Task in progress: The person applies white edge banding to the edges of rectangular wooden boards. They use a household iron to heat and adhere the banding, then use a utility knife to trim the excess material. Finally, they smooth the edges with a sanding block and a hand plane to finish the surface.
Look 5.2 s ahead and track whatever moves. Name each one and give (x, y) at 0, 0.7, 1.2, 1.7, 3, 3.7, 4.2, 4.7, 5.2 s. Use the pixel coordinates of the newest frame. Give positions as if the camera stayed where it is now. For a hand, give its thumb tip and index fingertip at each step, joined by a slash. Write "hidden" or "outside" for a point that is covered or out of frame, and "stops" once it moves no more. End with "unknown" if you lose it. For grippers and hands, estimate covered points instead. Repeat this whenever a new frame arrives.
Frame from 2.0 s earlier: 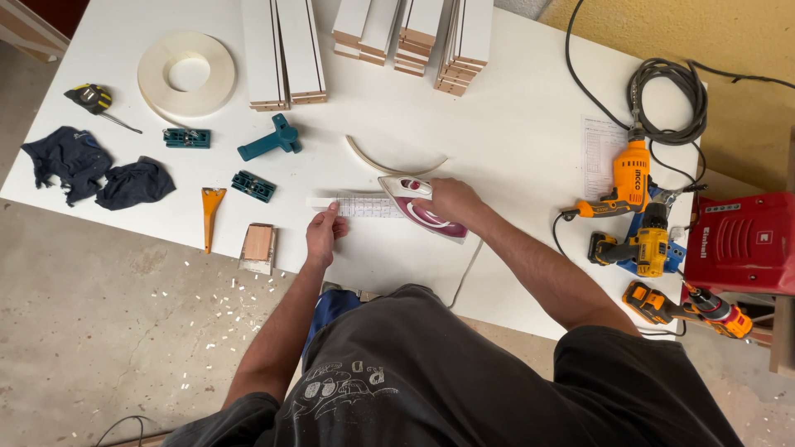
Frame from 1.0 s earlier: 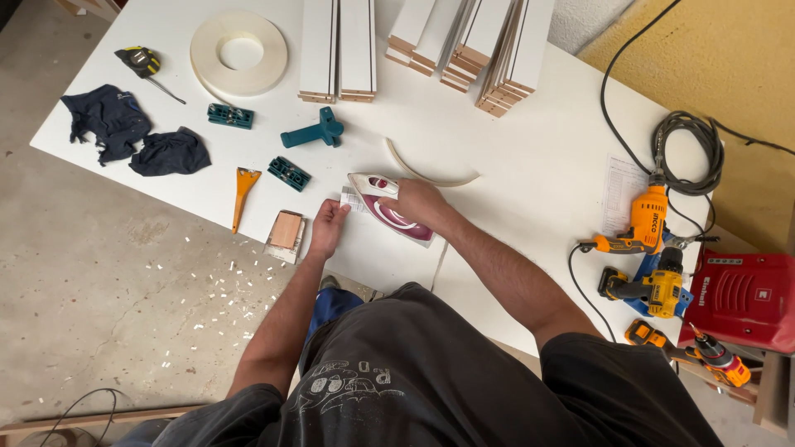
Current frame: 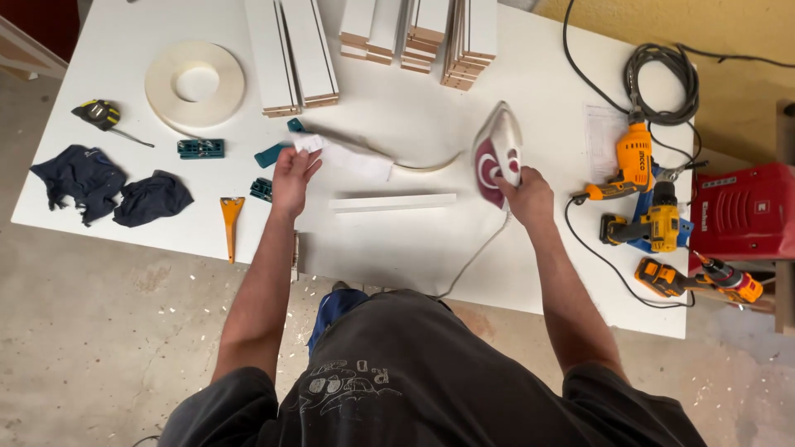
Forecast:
white and maroon clothes iron: (497, 155) (524, 184) stops
white grooved board: (394, 202) (394, 202) (394, 202) (394, 202) (340, 209) (381, 204) (388, 203) (375, 206) (329, 210)
small wooden block: (280, 249) (282, 248) (295, 229) (462, 213) (336, 202) (410, 201) (462, 205) (407, 199) (328, 207)
left hand: (303, 151)/(303, 153) (281, 229)/(266, 234) (308, 247)/(273, 222) (349, 228)/(324, 213) (352, 216)/(344, 211) (344, 215)/(338, 209) stops
right hand: (496, 183)/(515, 181) (512, 206)/(525, 208) (430, 255)/(427, 259) (452, 230)/(456, 196) (336, 216)/(342, 197) (410, 211)/(413, 192) (460, 217)/(468, 198) (407, 214)/(408, 193) (330, 216)/(333, 197)

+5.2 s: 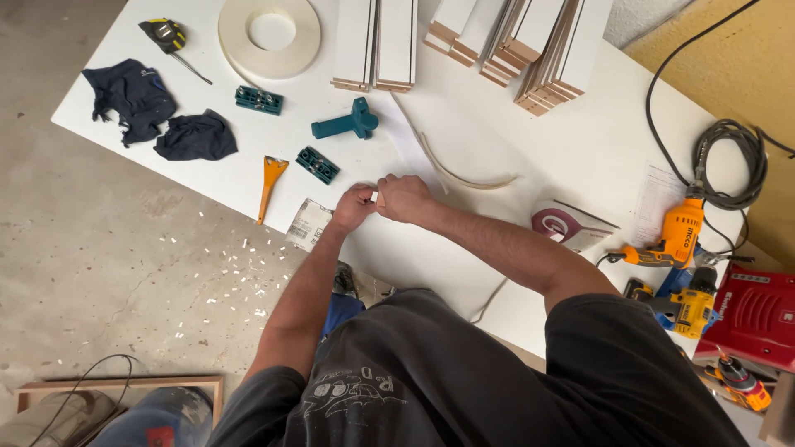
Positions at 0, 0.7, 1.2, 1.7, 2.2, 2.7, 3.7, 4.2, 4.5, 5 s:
white grooved board: (375, 196) (421, 206) (433, 205) (390, 199) (435, 209) (426, 188) (517, 262) (472, 301) (429, 371) (330, 422)
small wooden block: (381, 196) (436, 211) (505, 227) (404, 197) (377, 213) (411, 239) (425, 249) stops
teal end cutter with handle: (348, 122) (348, 122) (348, 122) (348, 122) (348, 122) (348, 122) (360, 122) (374, 221) (335, 313) (253, 346)
left hand: (387, 207)/(382, 200) (387, 207)/(381, 196) (377, 205)/(373, 194) (383, 208)/(379, 196) (383, 200)/(380, 192) (366, 197)/(363, 199) (342, 134)/(332, 126) (374, 232)/(358, 207) (328, 329)/(323, 273) (314, 335)/(278, 316)
right hand: (379, 206)/(385, 187) (434, 220)/(442, 208) (510, 234)/(516, 230) (402, 212)/(407, 197) (362, 226)/(383, 200) (413, 224)/(425, 205) (510, 246)/(515, 247) (453, 267)/(457, 267) (401, 319)/(408, 312) (320, 365)/(318, 347)

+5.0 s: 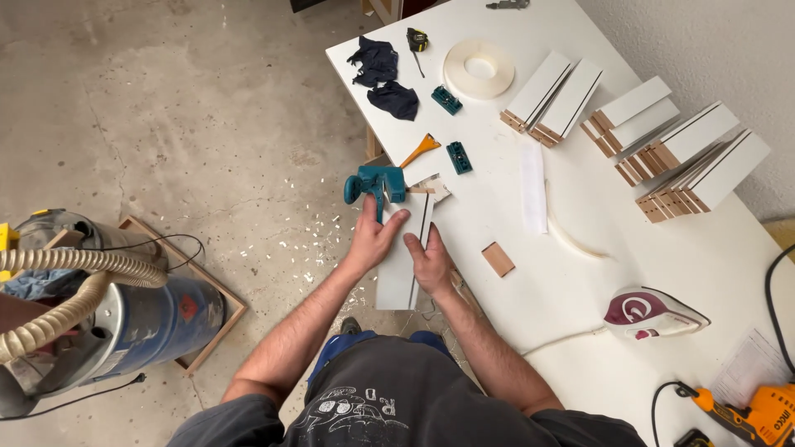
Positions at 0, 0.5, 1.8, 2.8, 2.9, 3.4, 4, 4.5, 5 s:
white grooved board: (404, 251) (322, 289) (352, 259) (309, 285) (312, 291) (326, 285) (399, 248) (459, 239) (527, 258)
teal end cutter with handle: (375, 187) (361, 231) (304, 198) (349, 206) (361, 216) (349, 199) (312, 216) (335, 177) (468, 150)
left hand: (412, 215)/(394, 192) (361, 266)/(368, 247) (281, 166)/(342, 192) (357, 248)/(355, 234) (364, 266)/(365, 252) (364, 249)/(363, 231) (293, 217)/(299, 207) (338, 198)/(330, 191) (461, 166)/(455, 155)
right hand: (406, 232)/(409, 225) (357, 274)/(340, 205) (359, 260)/(349, 245) (373, 251)/(374, 175) (360, 267)/(354, 176) (397, 260)/(379, 210) (412, 251)/(411, 233) (467, 240)/(459, 218) (532, 260)/(527, 254)

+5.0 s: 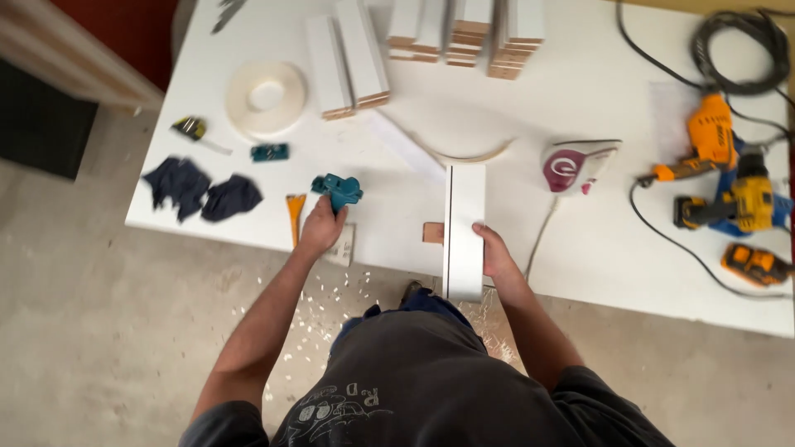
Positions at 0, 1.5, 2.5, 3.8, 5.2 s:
white grooved board: (465, 231) (442, 262) (434, 258) (434, 258) (437, 263)
small wooden block: (434, 232) (434, 232) (303, 222) (369, 299) hidden
teal end cutter with handle: (337, 190) (342, 125) stops
sandpaper piece with printed back: (340, 245) (340, 245) (312, 211) (362, 305) (329, 220)
left hand: (345, 209)/(331, 201) (334, 212)/(351, 206) (340, 203)/(342, 214) (388, 241)/(404, 242) (446, 267)/(466, 257)
right hand: (469, 225)/(461, 219) (449, 269)/(456, 279) (298, 241)/(302, 205) (378, 312)/(383, 307) (326, 219)/(325, 221)

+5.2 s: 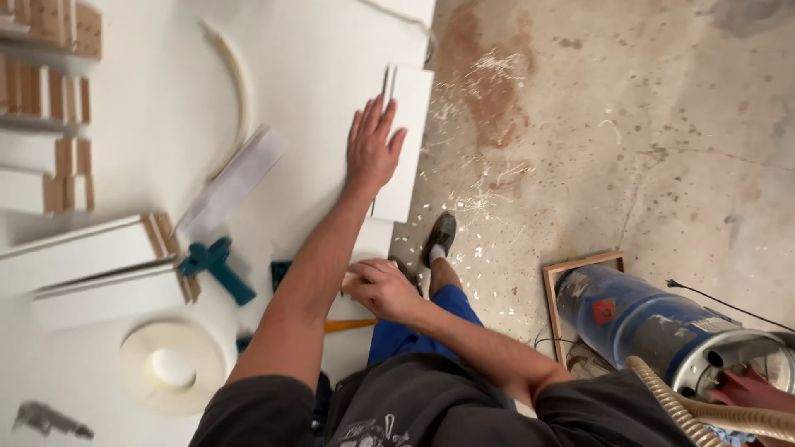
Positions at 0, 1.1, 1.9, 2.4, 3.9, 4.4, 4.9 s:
sandpaper piece with printed back: (347, 286) (355, 261) stops
teal rectangular edge trimmer: (281, 274) hidden (437, 216) (453, 221) (407, 223) (421, 127) (499, 68)
left hand: (408, 130)/(395, 102) (402, 142)/(390, 101) (399, 146)/(390, 105) (398, 146)/(390, 105) stops
right hand: (346, 290)/(349, 291) (309, 330)/(301, 321) (434, 216)/(428, 208) (450, 233)/(453, 214) (406, 215)/(413, 191) (416, 110)/(425, 90) (506, 52)/(514, 44)

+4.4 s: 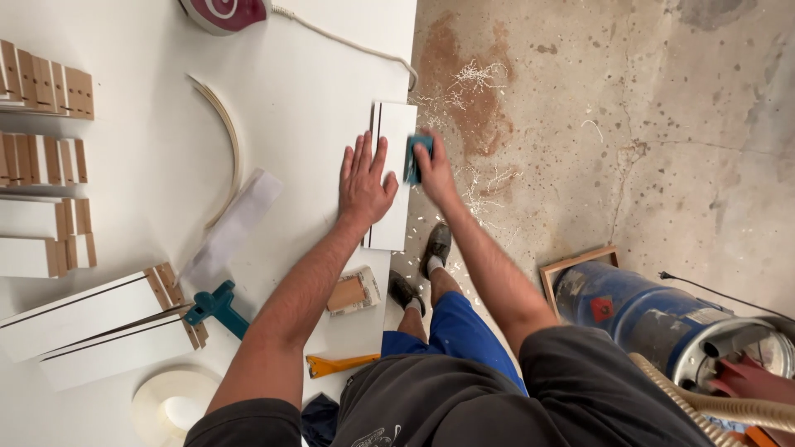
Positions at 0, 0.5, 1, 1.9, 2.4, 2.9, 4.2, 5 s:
small wooden block: (347, 293) (347, 293) (347, 293) (403, 263) (434, 248) (418, 215) (426, 117) (420, 154)
sandpaper piece with printed back: (355, 291) (355, 291) (355, 291) (405, 273) (431, 264) (415, 223) (420, 123) (415, 160)
teal rectangular edge trimmer: (417, 159) (486, 93) (406, 301) (354, 332) (326, 348) stops
right hand: (411, 143)/(418, 123) (492, 77)/(499, 68) (406, 307)/(394, 276) (344, 308)/(350, 311) (441, 254)/(441, 237) (413, 228)/(414, 214) (416, 124)/(420, 107) (413, 168)/(414, 157)

